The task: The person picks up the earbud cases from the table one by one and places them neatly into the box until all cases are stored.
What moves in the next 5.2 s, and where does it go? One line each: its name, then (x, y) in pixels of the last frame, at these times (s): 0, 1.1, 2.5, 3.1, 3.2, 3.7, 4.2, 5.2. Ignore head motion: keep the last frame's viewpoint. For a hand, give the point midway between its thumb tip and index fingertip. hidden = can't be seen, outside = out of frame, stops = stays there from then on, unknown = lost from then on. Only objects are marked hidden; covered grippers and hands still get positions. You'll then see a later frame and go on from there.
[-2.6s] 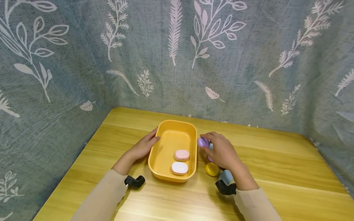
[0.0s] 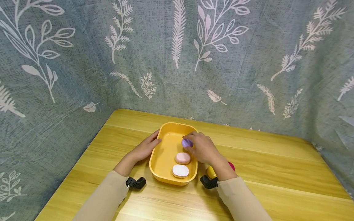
right hand: (187, 141) (186, 144) (187, 145) (187, 144) (187, 144) (189, 143) (192, 143) (204, 145)

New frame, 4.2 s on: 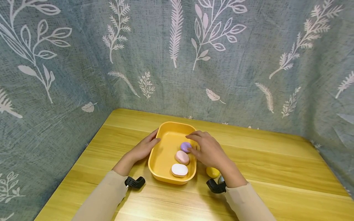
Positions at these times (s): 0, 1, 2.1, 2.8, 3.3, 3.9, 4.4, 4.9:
right hand: (190, 142) (202, 144) (211, 148) (212, 152) stops

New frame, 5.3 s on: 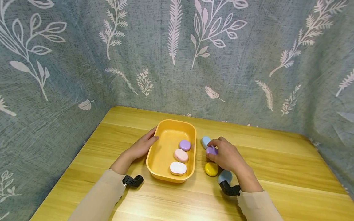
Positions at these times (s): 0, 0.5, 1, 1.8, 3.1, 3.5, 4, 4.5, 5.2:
purple round earbud case: (212, 152) (210, 150) (207, 149) (198, 149) (181, 152) (177, 153) (172, 155) (168, 157) (163, 161)
right hand: (210, 149) (208, 148) (205, 147) (198, 148) (180, 152) (177, 152) (172, 153) (168, 155) (164, 158)

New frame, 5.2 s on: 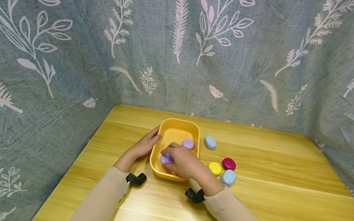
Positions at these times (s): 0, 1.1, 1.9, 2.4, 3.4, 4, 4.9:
right hand: (168, 157) (164, 160) (164, 160) (165, 160) (174, 159) (182, 157) (193, 156)

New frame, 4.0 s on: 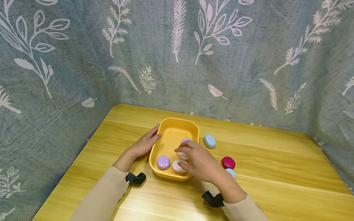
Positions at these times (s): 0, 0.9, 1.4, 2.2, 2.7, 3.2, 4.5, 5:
right hand: (181, 156) (193, 155) (199, 154) (207, 158) (210, 161) (212, 164) (211, 166) (210, 160)

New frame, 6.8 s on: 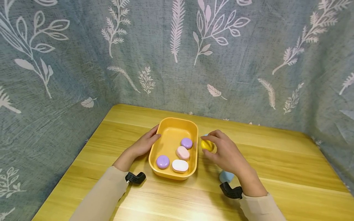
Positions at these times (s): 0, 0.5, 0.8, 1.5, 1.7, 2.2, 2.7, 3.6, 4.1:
yellow round earbud case: (207, 145) (200, 144) (195, 144) (186, 144) (183, 144) (180, 145) (177, 145) (171, 147) (170, 149)
right hand: (205, 143) (199, 142) (194, 141) (185, 143) (183, 144) (180, 144) (177, 145) (172, 147) (171, 147)

